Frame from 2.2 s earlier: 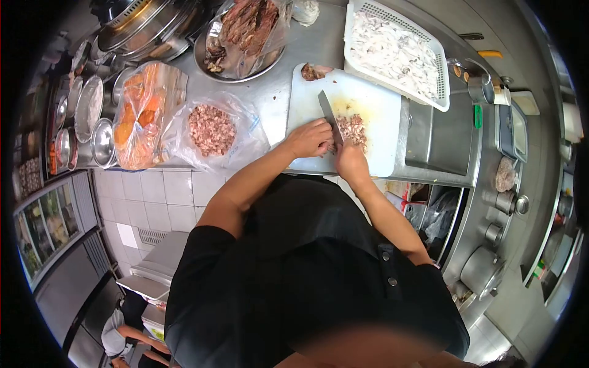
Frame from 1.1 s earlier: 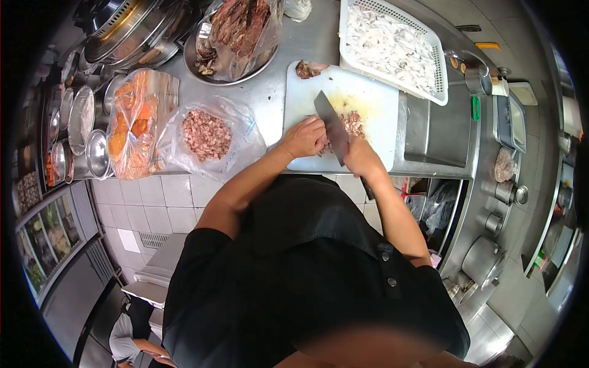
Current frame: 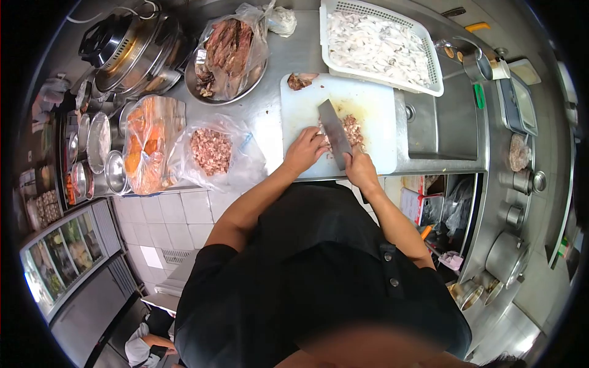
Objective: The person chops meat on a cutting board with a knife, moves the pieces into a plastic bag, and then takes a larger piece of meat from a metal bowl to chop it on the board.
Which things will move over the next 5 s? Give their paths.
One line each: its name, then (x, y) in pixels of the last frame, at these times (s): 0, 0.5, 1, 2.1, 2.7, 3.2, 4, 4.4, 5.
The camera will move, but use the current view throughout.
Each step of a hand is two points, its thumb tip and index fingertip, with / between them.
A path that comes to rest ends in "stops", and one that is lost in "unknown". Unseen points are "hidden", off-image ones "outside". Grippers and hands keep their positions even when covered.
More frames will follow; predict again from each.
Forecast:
steel cleaver: (335, 134) (326, 127) (319, 125) (308, 120) (319, 123) (316, 122) (309, 120) (307, 118) (305, 122)
left hand: (326, 149)/(324, 136) (320, 145)/(319, 143) (315, 144)/(315, 140) (305, 138)/(303, 137) (308, 145)/(307, 141) (309, 142)/(308, 140) (303, 145)/(303, 143) (298, 140)/(298, 138) (282, 122)/(280, 122)
right hand: (345, 152)/(352, 154) (338, 141)/(345, 142) (328, 143)/(334, 145) (319, 140)/(324, 142) (329, 139)/(336, 140) (326, 140)/(332, 142) (318, 139)/(324, 142) (317, 136)/(323, 137) (310, 143)/(315, 147)

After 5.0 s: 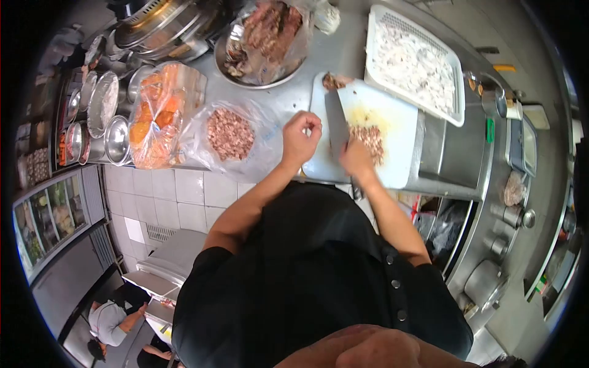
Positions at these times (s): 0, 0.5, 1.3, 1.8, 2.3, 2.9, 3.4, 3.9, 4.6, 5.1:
steel cleaver: (337, 125) (354, 129) (375, 172) (367, 177) (359, 165) (296, 128) (385, 138) (387, 166) (285, 145) (390, 144)
pile of diced pink meat: (366, 143) (366, 143) (367, 139) (367, 137) (353, 135) (359, 136) (366, 131) (362, 146) (237, 140) hidden
left hand: (318, 122)/(317, 121) (335, 162)/(331, 131) (381, 163)/(387, 141) (378, 150)/(384, 139) (353, 131)/(354, 118) (217, 129)/(213, 119) (325, 119)/(323, 113) (373, 157)/(375, 130) (249, 116)/(242, 106) (335, 89)/(335, 84)
right hand: (339, 147)/(341, 152) (363, 147)/(363, 142) (377, 184)/(377, 181) (369, 182)/(370, 181) (362, 176)/(368, 175) (321, 149)/(327, 146) (386, 166)/(389, 166) (384, 183)/(383, 188) (306, 155)/(313, 152) (396, 166)/(399, 168)

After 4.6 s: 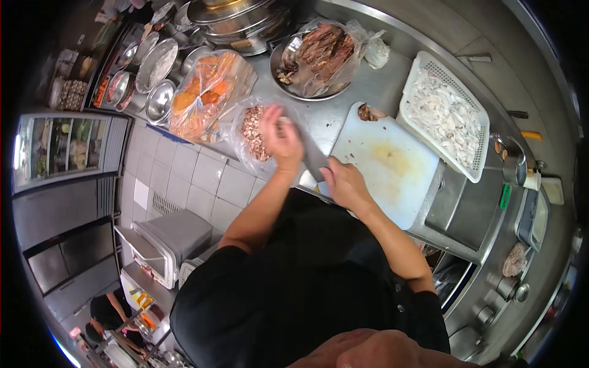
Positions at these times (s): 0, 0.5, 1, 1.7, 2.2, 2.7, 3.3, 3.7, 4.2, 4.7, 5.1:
steel cleaver: (309, 153) (404, 183) (406, 186) (407, 187) (407, 185) (392, 171) (386, 168) (383, 168) (381, 158) (382, 153) (379, 162)
small chunk of dark cured meat: (370, 113) (371, 113) (380, 142) (376, 163) (378, 186) (379, 189) (378, 187) (378, 185) (379, 182) stops
left hand: (286, 117)/(282, 107) (366, 117)/(367, 113) (385, 156)/(388, 155) (382, 162)/(375, 157) (375, 173)/(386, 170) (373, 187)/(377, 180) (373, 184)/(375, 180) (372, 182)/(375, 180) (371, 181)/(373, 178) (371, 176)/(373, 174) (371, 166)/(370, 165)
right hand: (324, 167)/(331, 167) (404, 204)/(406, 207) (406, 207)/(407, 210) (407, 208)/(408, 210) (406, 206)/(407, 209) (399, 196)/(402, 199) (393, 191)/(395, 194) (389, 194)/(391, 196) (381, 184)/(386, 185) (385, 176)/(389, 181) (379, 186)/(383, 189)

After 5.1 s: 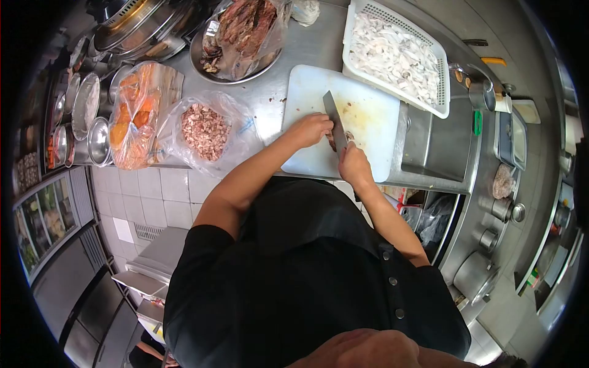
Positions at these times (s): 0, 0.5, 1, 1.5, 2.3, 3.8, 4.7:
steel cleaver: (336, 123) (331, 117) (329, 110) (385, 143) (365, 132) (349, 115) (341, 113)
small chunk of dark cured meat: (339, 140) (340, 139) (332, 135) (342, 144) (350, 147) (343, 145) (339, 144)
left hand: (328, 129)/(326, 128) (325, 127)/(324, 127) (310, 112)/(308, 112) (330, 146)/(341, 129) (346, 149)/(350, 138) (337, 143)/(338, 138) (332, 143)/(333, 139)
right hand: (343, 148)/(347, 150) (337, 141)/(341, 144) (333, 130)/(338, 133) (385, 163)/(388, 168) (371, 153)/(374, 157) (352, 138)/(355, 143) (347, 138)/(350, 141)

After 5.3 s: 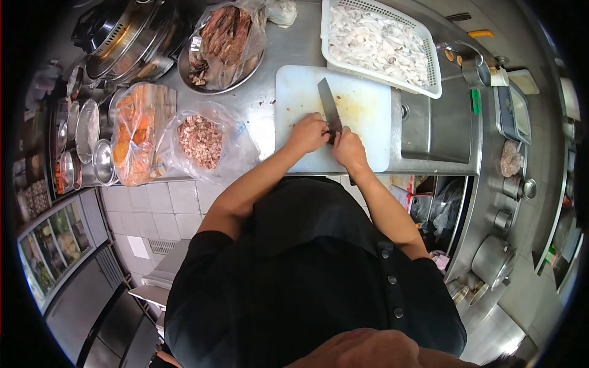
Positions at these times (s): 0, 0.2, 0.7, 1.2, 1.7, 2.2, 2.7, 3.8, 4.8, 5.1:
steel cleaver: (330, 109) (330, 108) (332, 108) (332, 109) (331, 110) (325, 110) (323, 103) (316, 107) stops
left hand: (327, 134)/(323, 131) (326, 131)/(324, 129) (229, 67)/(231, 65) (300, 128)/(300, 114) (320, 139)/(319, 134) (314, 134)/(315, 131) (314, 134)/(315, 133) (309, 133)/(309, 131) (292, 111)/(291, 111) (287, 110)/(287, 108)
right hand: (338, 131)/(342, 135) (338, 130)/(342, 133) (338, 131)/(344, 133) (340, 130)/(346, 134) (343, 130)/(349, 133) (332, 132)/(339, 135) (331, 123)/(337, 128) (323, 130)/(327, 133) (318, 126)/(322, 129) (316, 127)/(321, 129)

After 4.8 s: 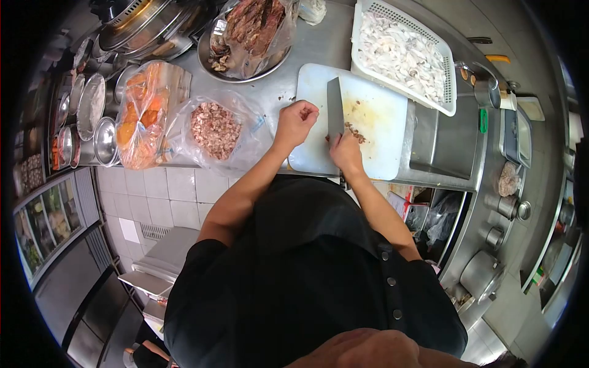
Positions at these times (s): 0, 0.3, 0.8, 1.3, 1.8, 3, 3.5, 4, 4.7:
steel cleaver: (336, 109) (334, 109) (387, 145) (389, 160) (384, 158) (379, 136) stops
small chunk of dark cured meat: (352, 135) (352, 135) (353, 137) (360, 143) (374, 144) (219, 127) hidden hidden hidden
large slab of cured meat: (257, 23) (257, 23) (257, 23) (257, 23) (257, 23) (257, 23) (257, 23) (254, 11) outside
left hand: (315, 111)/(315, 110) (311, 109)/(311, 108) (348, 153)/(344, 122) (342, 140)/(336, 117) (384, 150)/(378, 123) (190, 103)/(194, 106) (233, 43)/(234, 38) (272, 22)/(258, 13) outside
right hand: (338, 129)/(341, 132) (336, 129)/(340, 133) (388, 164)/(390, 167) (389, 179)/(389, 182) (386, 175)/(384, 177) (380, 156)/(385, 159) stops

